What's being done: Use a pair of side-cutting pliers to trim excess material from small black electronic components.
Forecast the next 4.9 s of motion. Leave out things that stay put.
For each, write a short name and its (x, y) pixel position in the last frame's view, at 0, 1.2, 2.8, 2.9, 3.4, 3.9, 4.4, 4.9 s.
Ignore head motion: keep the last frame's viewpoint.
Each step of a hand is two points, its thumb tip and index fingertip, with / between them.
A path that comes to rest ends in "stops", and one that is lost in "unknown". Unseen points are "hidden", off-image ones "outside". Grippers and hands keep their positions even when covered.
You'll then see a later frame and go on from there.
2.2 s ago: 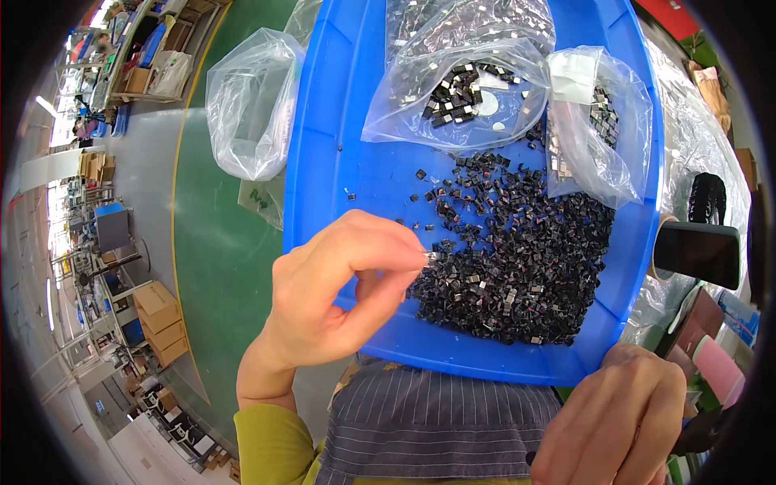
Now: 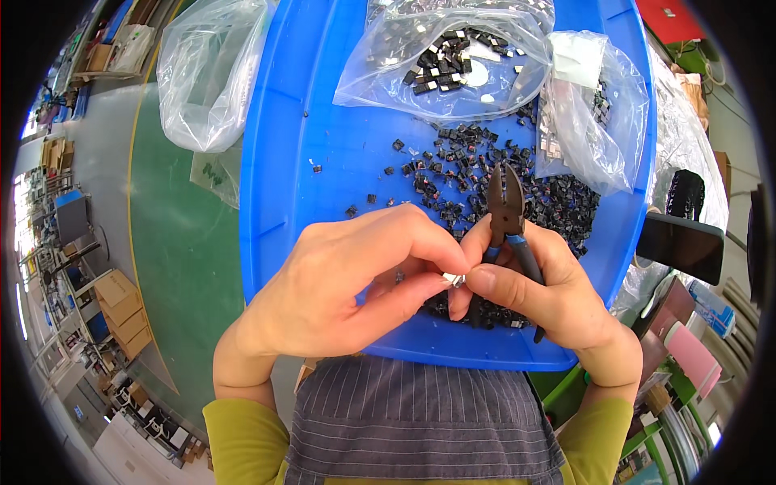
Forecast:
side-cutting pliers with black and blue handles: (507, 233) (608, 193) (501, 213) (505, 222) (510, 226) (511, 226) (507, 238) (475, 283)
small black electronic component: hidden (423, 59) (470, 173) (477, 188) (487, 208) (491, 205) (482, 205) (457, 224)
right hand: (471, 273)/(459, 266) (573, 199)/(546, 169) (482, 236)/(482, 196) (479, 237)/(478, 196) (476, 239)/(478, 194) (478, 237)/(486, 198) (474, 238)/(487, 215) (471, 298)/(475, 278)

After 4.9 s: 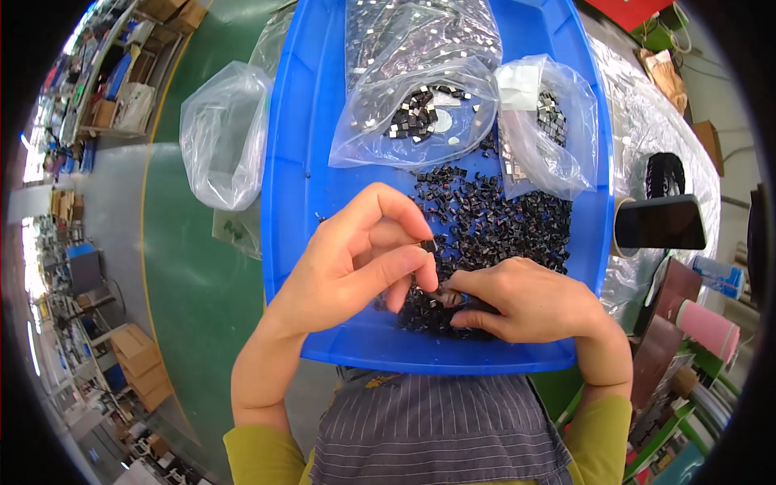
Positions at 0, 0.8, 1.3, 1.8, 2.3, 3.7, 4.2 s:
side-cutting pliers with black and blue handles: (463, 298) (470, 264) (466, 266) (472, 268) (474, 270) (471, 249) (472, 251)
left hand: (416, 244)/(415, 220) (418, 240)/(413, 221) (426, 242)/(414, 229) (425, 250)/(425, 237) (423, 250)/(426, 236) (414, 225)/(418, 223) (413, 228)/(417, 225)
right hand: (461, 311)/(463, 294) (454, 284)/(460, 263) (449, 293)/(458, 269) (449, 292)/(462, 272) (450, 291)/(465, 264) (484, 258)/(463, 211) (497, 254)/(469, 209)

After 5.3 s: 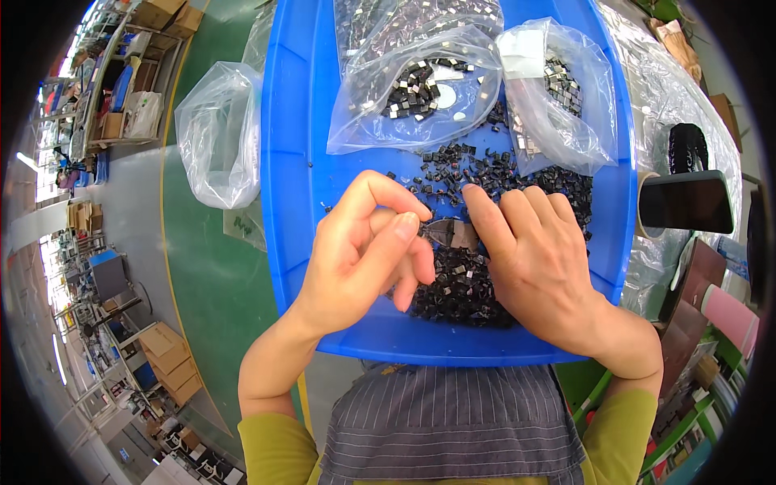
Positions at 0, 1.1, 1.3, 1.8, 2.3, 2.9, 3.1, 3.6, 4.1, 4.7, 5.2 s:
small black electronic component: (422, 227) (425, 229) (423, 230) (426, 239) (424, 243) (424, 244) (425, 244) (411, 236) (420, 245) stops
left hand: (407, 215)/(416, 209) (407, 213)/(416, 212) (406, 212)/(416, 211) (410, 228)/(418, 217) (405, 235)/(412, 219) (406, 234)/(415, 223) (407, 233)/(416, 221) (388, 226)/(399, 213) (398, 232)/(408, 218) (401, 234)/(412, 220) (400, 241)/(413, 226)
right hand: (498, 236)/(474, 191) (505, 239)/(477, 192) (511, 244)/(474, 191) (494, 236)/(479, 192) (494, 235)/(479, 187) (495, 240)/(473, 177) (492, 241)/(473, 183) (492, 234)/(474, 183) (500, 235)/(467, 182) stops

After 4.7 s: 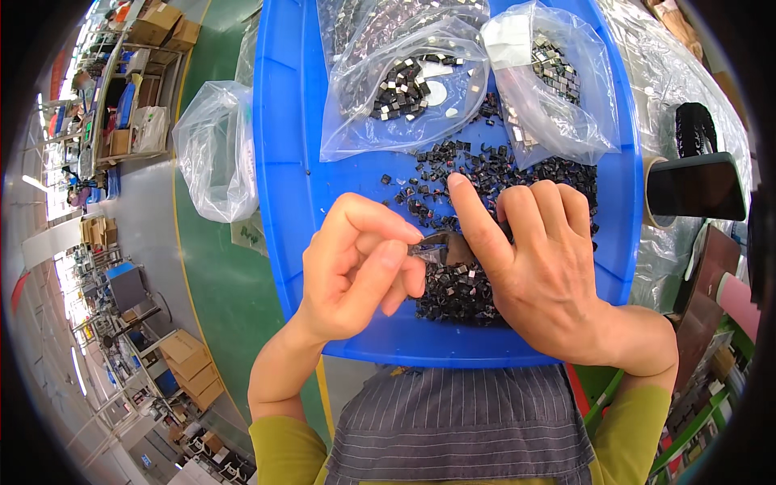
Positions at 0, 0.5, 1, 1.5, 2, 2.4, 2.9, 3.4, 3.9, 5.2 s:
small black electronic component: (413, 249) (416, 253) (409, 250) (410, 235) (427, 231) (414, 228) (413, 225) (420, 229) stops
left hand: (393, 239)/(403, 224) (393, 246)/(404, 231) (388, 240)/(399, 227) (394, 242)/(399, 217) (408, 238)/(413, 214) (400, 222)/(420, 207) (388, 215)/(416, 206) (398, 217)/(423, 208) (405, 223)/(424, 210) (408, 227)/(423, 201)
right hand: (493, 235)/(461, 178) (499, 236)/(464, 177) (483, 243)/(464, 191) (490, 238)/(466, 186) (490, 255)/(465, 191) (486, 246)/(465, 188) (495, 245)/(463, 179) (499, 247)/(465, 179) (497, 242)/(467, 186) (464, 268)/(462, 234)

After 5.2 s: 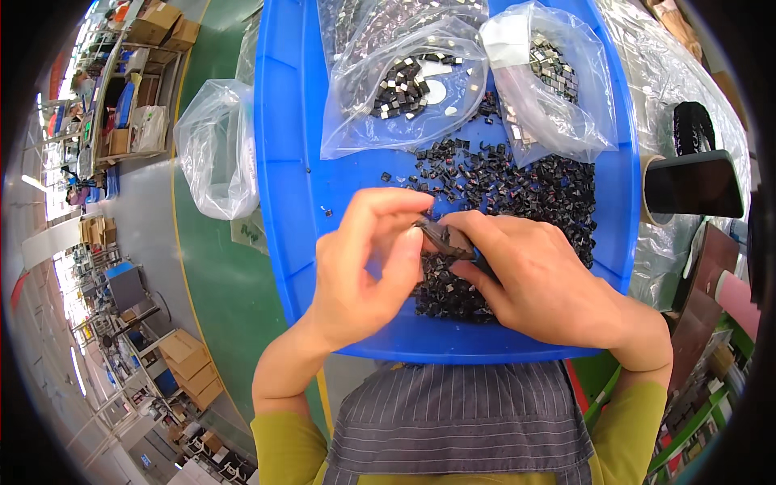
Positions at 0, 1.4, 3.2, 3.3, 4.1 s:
side-cutting pliers with black and blue handles: (467, 249) (480, 238) (472, 251) (473, 249) (478, 247)
left hand: (406, 225)/(421, 199) (406, 247)/(415, 207) (404, 242)/(422, 211) (404, 243)/(422, 211) (411, 245)/(424, 214)
right hand: (461, 266)/(459, 232) (494, 248)/(463, 193) (463, 272)/(448, 223) (466, 268)/(449, 219) (497, 257)/(464, 197)

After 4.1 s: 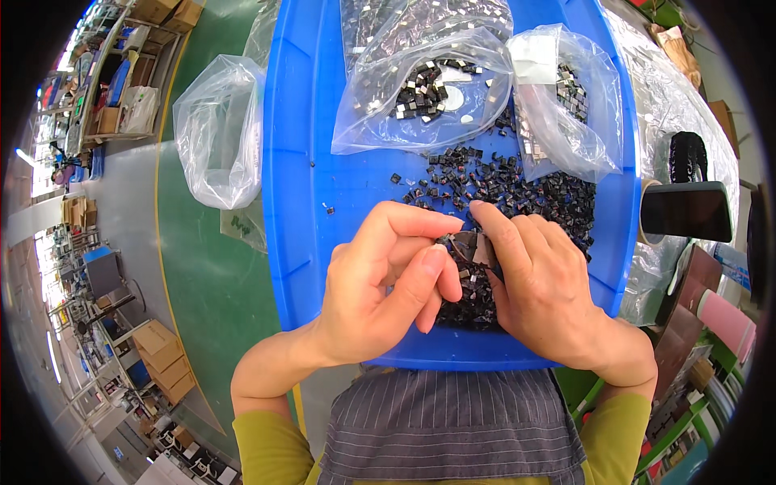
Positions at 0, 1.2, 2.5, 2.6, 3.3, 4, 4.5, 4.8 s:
side-cutting pliers with black and blue handles: (487, 255) (489, 254) (488, 256) (487, 256) (481, 269) (486, 254) (486, 270) (486, 270)
right hand: (502, 266)/(481, 204) (490, 266)/(477, 205) (495, 267)/(478, 201) (497, 266)/(477, 201) (469, 292)/(463, 241) (496, 266)/(479, 202) (469, 298)/(464, 259) (469, 294)/(464, 253)

